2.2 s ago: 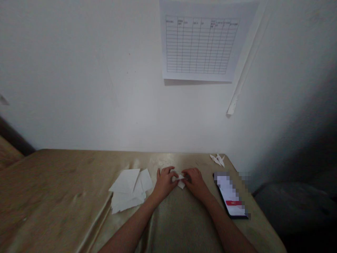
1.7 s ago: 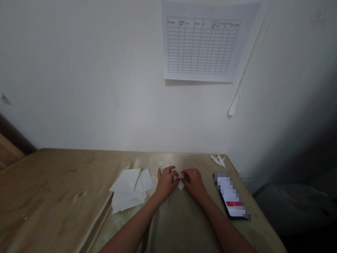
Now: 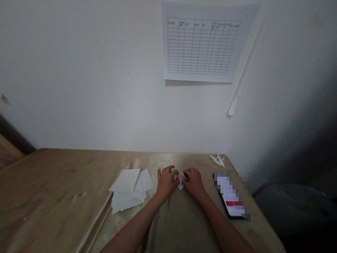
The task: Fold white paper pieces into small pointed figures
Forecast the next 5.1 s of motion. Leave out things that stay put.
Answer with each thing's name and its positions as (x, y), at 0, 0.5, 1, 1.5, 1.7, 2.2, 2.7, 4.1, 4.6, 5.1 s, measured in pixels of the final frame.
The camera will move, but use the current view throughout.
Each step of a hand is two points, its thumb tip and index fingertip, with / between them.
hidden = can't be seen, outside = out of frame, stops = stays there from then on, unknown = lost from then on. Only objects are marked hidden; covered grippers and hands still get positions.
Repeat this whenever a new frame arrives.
left hand: (177, 179)/(179, 175) (177, 179)/(179, 175) (177, 180)/(179, 176) (181, 186)/(179, 178) (181, 189)/(179, 178) (181, 190)/(178, 178) (181, 190)/(178, 178) (179, 177)/(180, 177) stops

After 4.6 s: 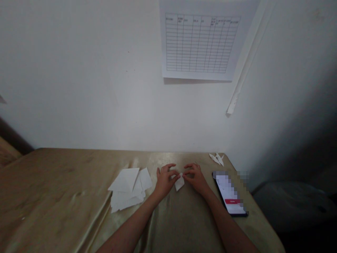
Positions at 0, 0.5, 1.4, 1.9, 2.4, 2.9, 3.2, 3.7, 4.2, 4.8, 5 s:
right hand: (183, 175)/(183, 177) (183, 175)/(183, 175) (183, 178)/(183, 179) (187, 174)/(186, 174) (186, 176)/(185, 176) (185, 177)/(184, 178) (182, 179)/(183, 178) (180, 188)/(182, 177) (182, 176)/(182, 172) stops

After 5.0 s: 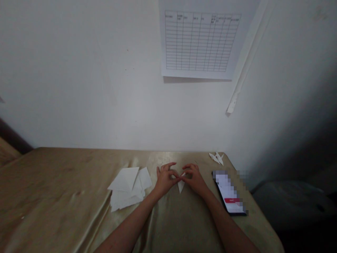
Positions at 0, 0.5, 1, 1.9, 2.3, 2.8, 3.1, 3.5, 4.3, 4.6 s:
left hand: (180, 179)/(180, 179) (180, 179)/(180, 178) (179, 178)/(179, 178) (177, 179)/(179, 177) (178, 181)/(179, 179) (178, 182)/(180, 179) (178, 182)/(180, 176) (178, 182)/(180, 172) (178, 182)/(178, 168) (178, 182)/(177, 180)
right hand: (181, 177)/(182, 177) (181, 177)/(181, 176) (183, 172)/(181, 175) (184, 176)/(184, 176) (183, 178)/(183, 176) (183, 178)/(182, 178) (183, 178)/(181, 175) (183, 178)/(180, 174) (184, 179)/(179, 169) (184, 178)/(184, 174)

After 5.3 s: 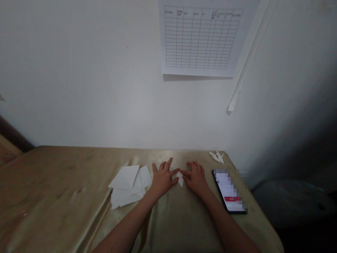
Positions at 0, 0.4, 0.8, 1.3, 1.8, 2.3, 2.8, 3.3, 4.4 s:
left hand: (178, 179)/(180, 169) (178, 179)/(179, 166) (177, 178)/(178, 173) (177, 177)/(177, 174) (179, 184)/(177, 174) (180, 187)/(177, 174) (180, 190)/(177, 174) (181, 186)/(177, 174) (178, 180)/(180, 171)
right hand: (184, 177)/(180, 171) (184, 177)/(180, 168) (184, 176)/(181, 174) (182, 178)/(181, 174) (181, 182)/(181, 174) (184, 187)/(182, 175) (184, 192)/(182, 174) (186, 180)/(182, 174) (184, 179)/(182, 175)

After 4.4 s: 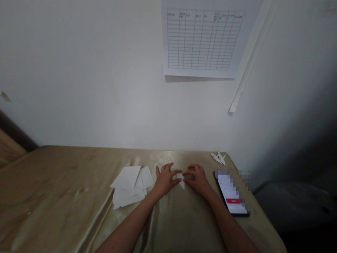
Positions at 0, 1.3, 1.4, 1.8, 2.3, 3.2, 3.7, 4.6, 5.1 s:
small folded white paper: (181, 179) (182, 172) (181, 173) (181, 174) (182, 176) stops
left hand: (179, 181)/(181, 172) (176, 172)/(176, 169) (175, 173)/(176, 171) (180, 177)/(179, 173) (179, 177)/(180, 170) (179, 178)/(180, 176) (179, 180)/(180, 177) (181, 186)/(180, 178) (180, 185)/(180, 178)
right hand: (186, 180)/(183, 175) (189, 176)/(187, 176) (188, 177)/(185, 178) (185, 176)/(182, 176) (187, 176)/(182, 174) (187, 178)/(182, 176) (187, 178)/(182, 176) (188, 181)/(183, 182) (185, 186)/(184, 184)

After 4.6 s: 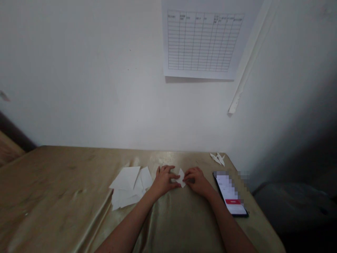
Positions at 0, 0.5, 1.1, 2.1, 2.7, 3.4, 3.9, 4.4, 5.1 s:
left hand: (180, 187)/(180, 178) (180, 185)/(180, 178) (180, 183)/(180, 178) (180, 181)/(180, 179) (178, 178)/(180, 177) stops
right hand: (187, 182)/(183, 183) (185, 187)/(184, 185) (185, 185)/(184, 184) (184, 180)/(182, 175) (184, 177)/(182, 177) (183, 175)/(184, 175) stops

